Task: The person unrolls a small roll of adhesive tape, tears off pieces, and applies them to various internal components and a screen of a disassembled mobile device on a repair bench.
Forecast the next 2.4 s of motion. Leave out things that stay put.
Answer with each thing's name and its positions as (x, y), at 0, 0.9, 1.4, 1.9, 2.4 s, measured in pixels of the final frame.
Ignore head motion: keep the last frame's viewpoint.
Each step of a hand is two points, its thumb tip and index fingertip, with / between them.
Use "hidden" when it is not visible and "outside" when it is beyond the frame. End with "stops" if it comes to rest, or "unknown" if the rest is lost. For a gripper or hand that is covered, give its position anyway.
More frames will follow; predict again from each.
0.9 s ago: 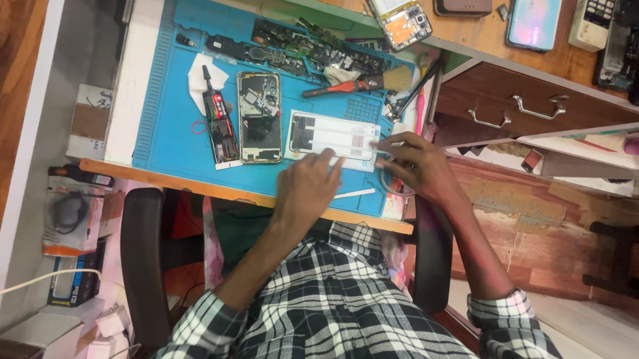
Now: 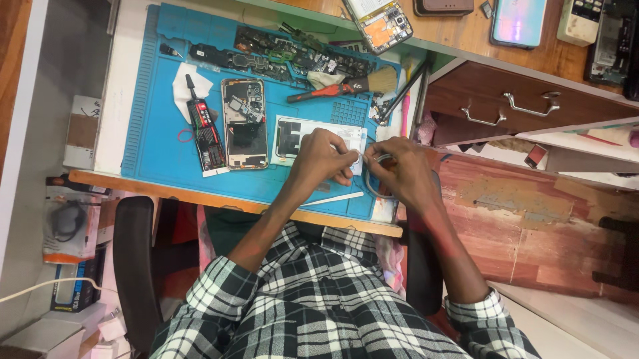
thin roll of adhesive tape: (380, 177) (352, 182) (337, 187) (308, 186) (291, 186)
left hand: (354, 157)/(346, 165) (328, 170)/(329, 172) (308, 190)/(312, 185) (271, 180)/(282, 170) (260, 186)/(266, 170)
right hand: (367, 160)/(370, 153) (338, 173)/(339, 161) (345, 177)/(336, 167) (328, 188)/(319, 181) (306, 183)/(312, 194)

